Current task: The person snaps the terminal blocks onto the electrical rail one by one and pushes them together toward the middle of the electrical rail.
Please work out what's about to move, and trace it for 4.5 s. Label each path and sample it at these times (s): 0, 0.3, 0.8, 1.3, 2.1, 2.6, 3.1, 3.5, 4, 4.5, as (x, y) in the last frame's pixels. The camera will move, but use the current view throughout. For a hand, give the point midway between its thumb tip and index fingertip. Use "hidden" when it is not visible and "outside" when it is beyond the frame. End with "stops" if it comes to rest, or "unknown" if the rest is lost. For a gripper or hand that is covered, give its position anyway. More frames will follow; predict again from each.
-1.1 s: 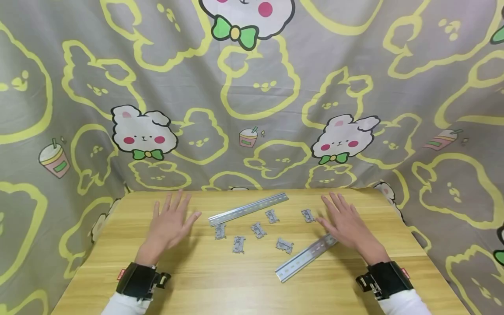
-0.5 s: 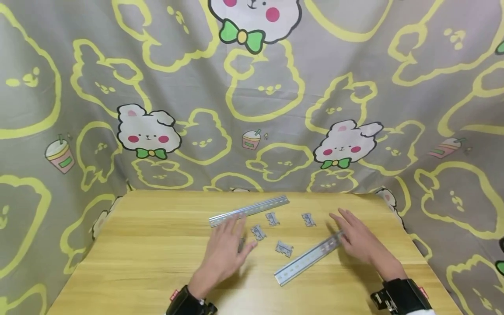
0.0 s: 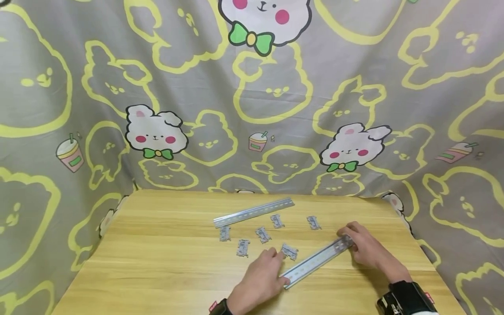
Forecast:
silver slotted metal rail: (317, 261) (317, 261) (317, 263) (310, 270) (282, 276) (271, 275) (267, 273) stops
left hand: (288, 272) (297, 279) (288, 281) (273, 283) (238, 279) (226, 275) (222, 275) stops
right hand: (349, 243) (348, 244) (352, 252) (346, 265) (318, 282) (305, 280) (303, 277) (301, 272) (294, 252) (291, 255)

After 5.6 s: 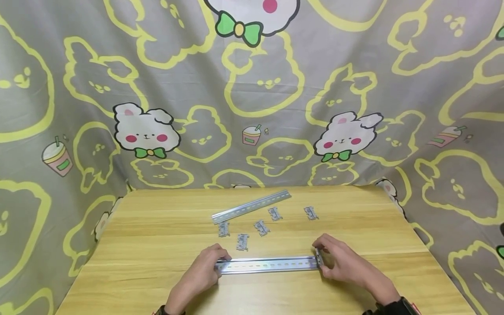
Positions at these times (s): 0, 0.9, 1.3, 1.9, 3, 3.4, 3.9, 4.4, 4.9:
small gray terminal block: (318, 258) (317, 260) (317, 260) (310, 260) (277, 261) (269, 262) stops
right hand: (319, 259) (319, 264) (318, 264) (312, 264) (277, 265) (269, 265) (265, 266) (271, 255) (302, 216)

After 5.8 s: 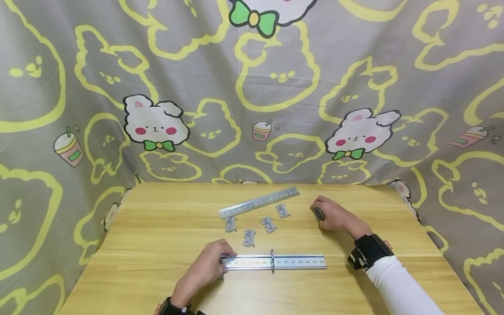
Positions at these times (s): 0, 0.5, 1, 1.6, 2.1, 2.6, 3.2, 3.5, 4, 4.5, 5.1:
small gray terminal block: (319, 213) (321, 215) (330, 232) (331, 255) (328, 259) (327, 259) (315, 259) (305, 260) (292, 260) (282, 260) (278, 261)
right hand: (317, 216) (319, 217) (328, 233) (333, 258) (331, 262) (331, 264) (318, 264) (308, 264) (295, 264) (284, 263) (280, 264)

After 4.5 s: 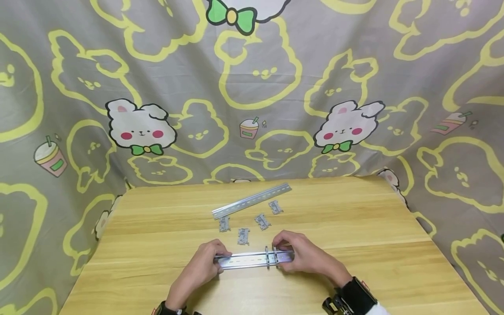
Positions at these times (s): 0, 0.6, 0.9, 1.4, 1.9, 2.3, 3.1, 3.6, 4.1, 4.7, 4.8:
small gray terminal block: (262, 222) (262, 222) (262, 222) (262, 222) (261, 223) (266, 222) (301, 234) (319, 250) stops
right hand: (277, 259) (273, 260) (274, 258) (266, 232) (260, 227) (263, 226) (299, 236) (321, 250) (324, 254) stops

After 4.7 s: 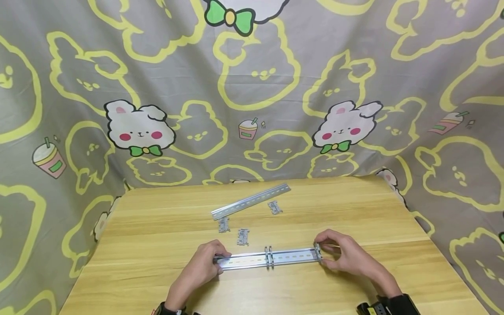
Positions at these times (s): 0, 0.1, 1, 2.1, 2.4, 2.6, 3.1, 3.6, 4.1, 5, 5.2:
silver slotted metal rail: (266, 259) (266, 259) (266, 259) (266, 259) (266, 259) (266, 259) (266, 259) (266, 258) (264, 254) (261, 244) (261, 243)
small gray terminal block: (266, 258) (266, 258) (266, 258) (266, 258) (266, 258) (266, 258) (266, 258) (266, 258) (265, 253) (262, 243) (262, 241)
small gray terminal block: (271, 257) (271, 257) (271, 257) (271, 257) (271, 257) (271, 257) (271, 257) (271, 257) (268, 253) (265, 243) (265, 241)
small gray terminal block: (318, 253) (317, 253) (294, 255) (272, 257) (272, 258) (272, 258) (272, 258) (272, 258) (270, 253) (267, 243) (267, 241)
left hand: (224, 266) (224, 266) (224, 267) (224, 266) (224, 267) (224, 267) (224, 267) (224, 267) (223, 261) (223, 251) (223, 250)
right hand: (320, 255) (320, 255) (296, 259) (273, 260) (273, 261) (274, 261) (278, 257) (303, 258) (301, 255) (298, 245) (297, 243)

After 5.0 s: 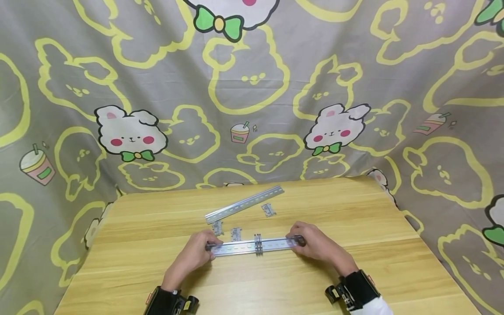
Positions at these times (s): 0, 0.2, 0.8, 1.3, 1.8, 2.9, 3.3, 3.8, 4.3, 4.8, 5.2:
silver slotted metal rail: (244, 204) (244, 204) (244, 204) (244, 204) (245, 203) (248, 202) (248, 202) (255, 222) (262, 256) (263, 276) (264, 276)
left hand: (217, 254) (217, 253) (216, 250) (216, 240) (224, 210) (228, 211) (227, 210) (229, 227) (233, 261) (234, 280) (235, 282)
right hand: (291, 246) (290, 245) (289, 242) (287, 233) (277, 200) (272, 197) (278, 198) (289, 219) (297, 257) (297, 276) (296, 276)

